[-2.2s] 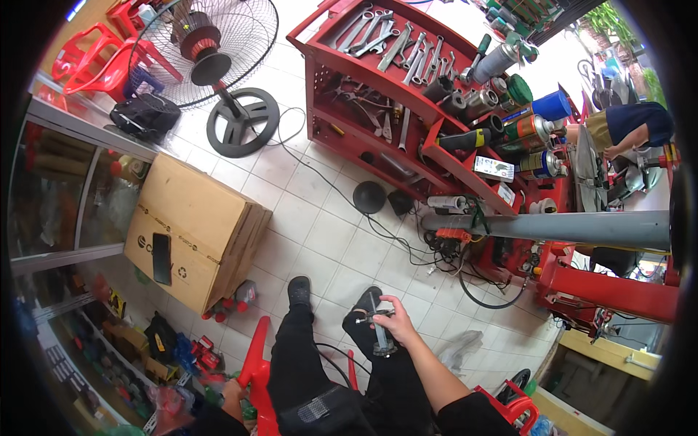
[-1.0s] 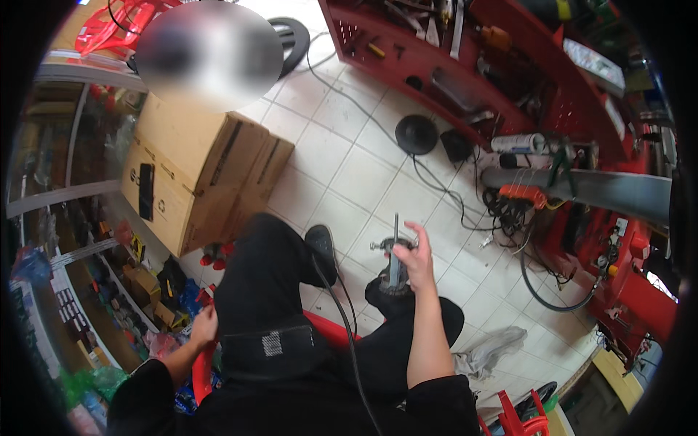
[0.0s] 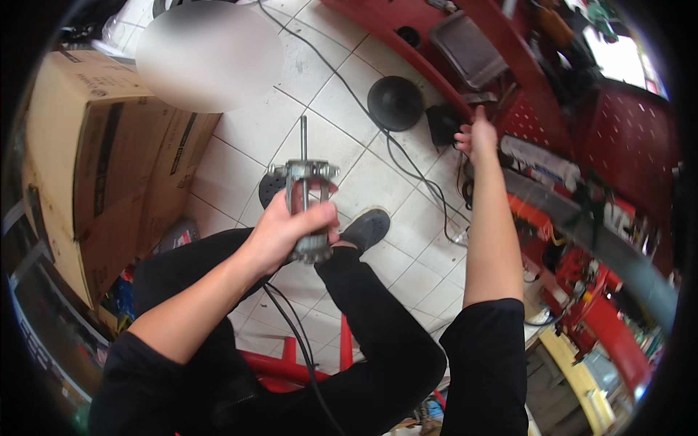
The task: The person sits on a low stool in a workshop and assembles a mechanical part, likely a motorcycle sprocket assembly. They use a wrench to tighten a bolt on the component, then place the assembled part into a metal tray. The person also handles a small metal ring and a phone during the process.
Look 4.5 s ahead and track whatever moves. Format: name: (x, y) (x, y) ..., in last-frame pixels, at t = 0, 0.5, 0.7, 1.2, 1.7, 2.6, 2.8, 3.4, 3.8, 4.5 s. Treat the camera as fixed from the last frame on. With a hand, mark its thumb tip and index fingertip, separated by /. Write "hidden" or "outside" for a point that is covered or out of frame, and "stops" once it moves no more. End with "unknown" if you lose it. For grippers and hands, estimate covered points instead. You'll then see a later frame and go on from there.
metal puller tool with threaded rod and side bolts: (310, 207) (304, 179) (302, 185) (308, 188) (304, 194) (209, 361) (103, 395) (99, 364) (125, 383) (325, 297)
rectangular steel tray: (469, 49) (477, 46) (474, 56) (472, 62) (472, 59) (261, 135) (68, 225) (55, 158) (45, 174) (45, 174)
left hand: (334, 207)/(336, 194) (332, 209)/(323, 196) (331, 211)/(324, 204) (342, 222)/(320, 219) (337, 225)/(319, 213) (237, 413)/(247, 361) (115, 423)/(111, 391) (76, 354)/(94, 350) (108, 392)/(133, 376) (356, 325)/(355, 311)
right hand: (481, 105)/(469, 119) (486, 88)/(484, 97) (492, 92)/(489, 94) (487, 103)/(490, 110) (488, 97)/(491, 105) (396, 193)/(390, 179) (270, 260)/(263, 219) (100, 172)/(135, 136) (275, 240)/(289, 231) (272, 343)/(282, 336)

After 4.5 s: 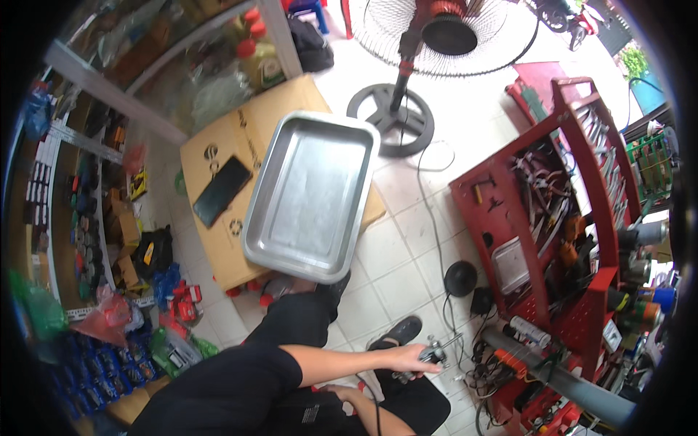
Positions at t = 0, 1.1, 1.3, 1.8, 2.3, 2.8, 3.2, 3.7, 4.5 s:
metal puller tool with threaded rod and side bolts: (425, 356) (285, 326) (268, 306) (333, 338) (353, 329) (356, 336) (383, 331) (384, 329) (383, 325)
left hand: (440, 369)/(432, 368) (252, 309)/(306, 314) (247, 321)/(285, 291) (321, 368)/(345, 313) (346, 357)/(357, 306) (349, 359)/(364, 314) (350, 320)/(358, 316) (360, 320)/(363, 309) (363, 319)/(362, 318)
right hand: (322, 389)/(324, 390) (299, 348)/(310, 328) (295, 310)/(302, 313) (370, 339)/(360, 352) (387, 339)/(381, 335) (380, 336)/(364, 338) (405, 332)/(390, 331) (406, 329)/(390, 326) (407, 323)/(395, 327)

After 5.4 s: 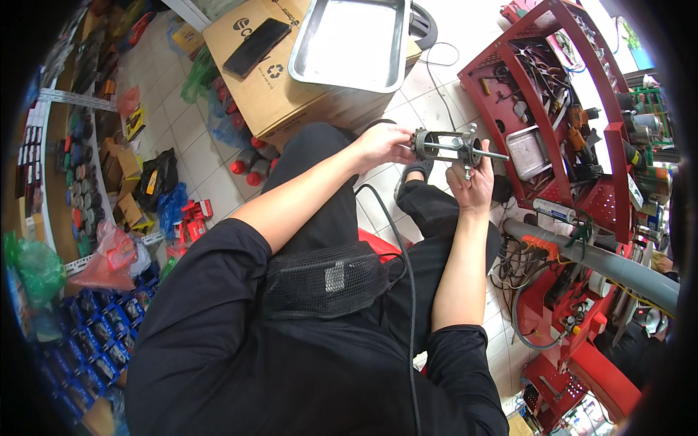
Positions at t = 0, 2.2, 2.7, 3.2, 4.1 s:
metal puller tool with threaded rod and side bolts: (447, 147) (437, 144) stops
left hand: (410, 137)/(420, 138) (419, 139)/(415, 146) (420, 145)/(416, 142) (412, 132)/(401, 157) (413, 134)/(405, 148)
right hand: (487, 144)/(470, 149) (463, 139)/(444, 150) (476, 138)/(444, 149) (450, 142)/(442, 152) (454, 141)/(444, 150)

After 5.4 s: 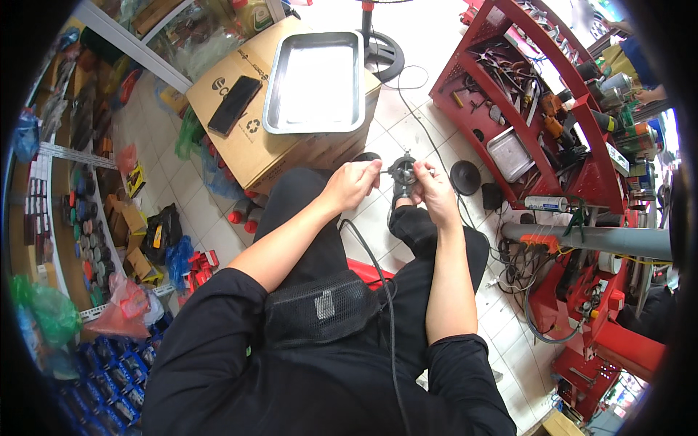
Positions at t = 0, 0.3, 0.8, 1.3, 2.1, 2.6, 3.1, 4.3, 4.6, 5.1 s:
metal puller tool with threaded rod and side bolts: (405, 171) (403, 172) (401, 174) (398, 172) (396, 169) (385, 171) (387, 174) (394, 170) (395, 170) (401, 172)
right hand: (420, 163)/(414, 173) (415, 165)/(411, 178) (412, 164)/(409, 174) (412, 164)/(409, 175) (415, 160)/(411, 170) (402, 165)/(400, 174) (399, 168)/(400, 174) stops

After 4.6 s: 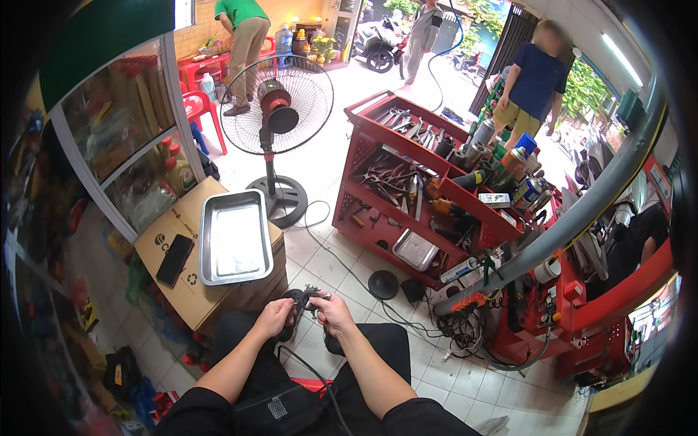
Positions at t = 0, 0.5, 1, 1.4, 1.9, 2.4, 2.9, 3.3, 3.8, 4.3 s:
metal puller tool with threaded rod and side bolts: (309, 299) (313, 299) (309, 294) (307, 294) (302, 315) (298, 320) (300, 319) (304, 317) (297, 319) (296, 317)
left hand: (296, 307)/(295, 308) (297, 307)/(298, 310) (296, 298)/(293, 314) (294, 306)/(288, 302) (286, 321)/(285, 332) (279, 329)/(278, 338) (285, 335)/(278, 334) (280, 323)/(285, 335) (279, 325)/(280, 340) (282, 332)/(279, 336)
right hand: (313, 298)/(316, 293) (313, 298)/(317, 293) (316, 297)/(318, 290) (316, 297)/(318, 287) (307, 318)/(310, 311) (304, 325)/(307, 316) (308, 326)/(311, 315) (308, 323)/(311, 314) stops

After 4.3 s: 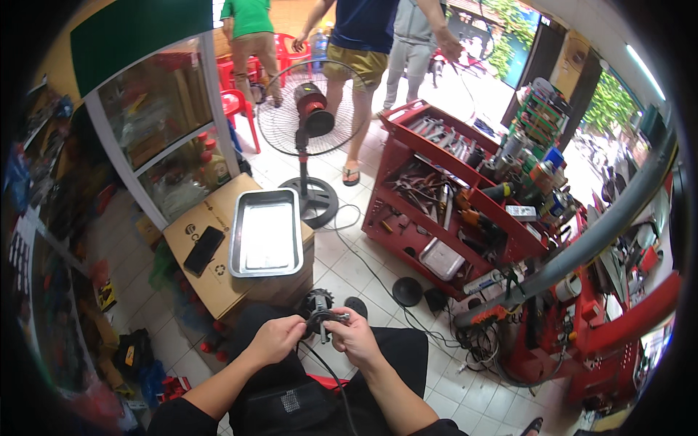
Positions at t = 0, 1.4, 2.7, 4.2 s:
metal puller tool with threaded rod and side bolts: (321, 314) (337, 361) (333, 351) (348, 274)
left hand: (305, 328)/(302, 331) (317, 370)/(314, 361) (311, 351)/(307, 364) (329, 274)/(334, 279)
right hand: (327, 323)/(330, 313) (341, 365)/(347, 352) (335, 361)/(341, 349) (350, 282)/(353, 275)

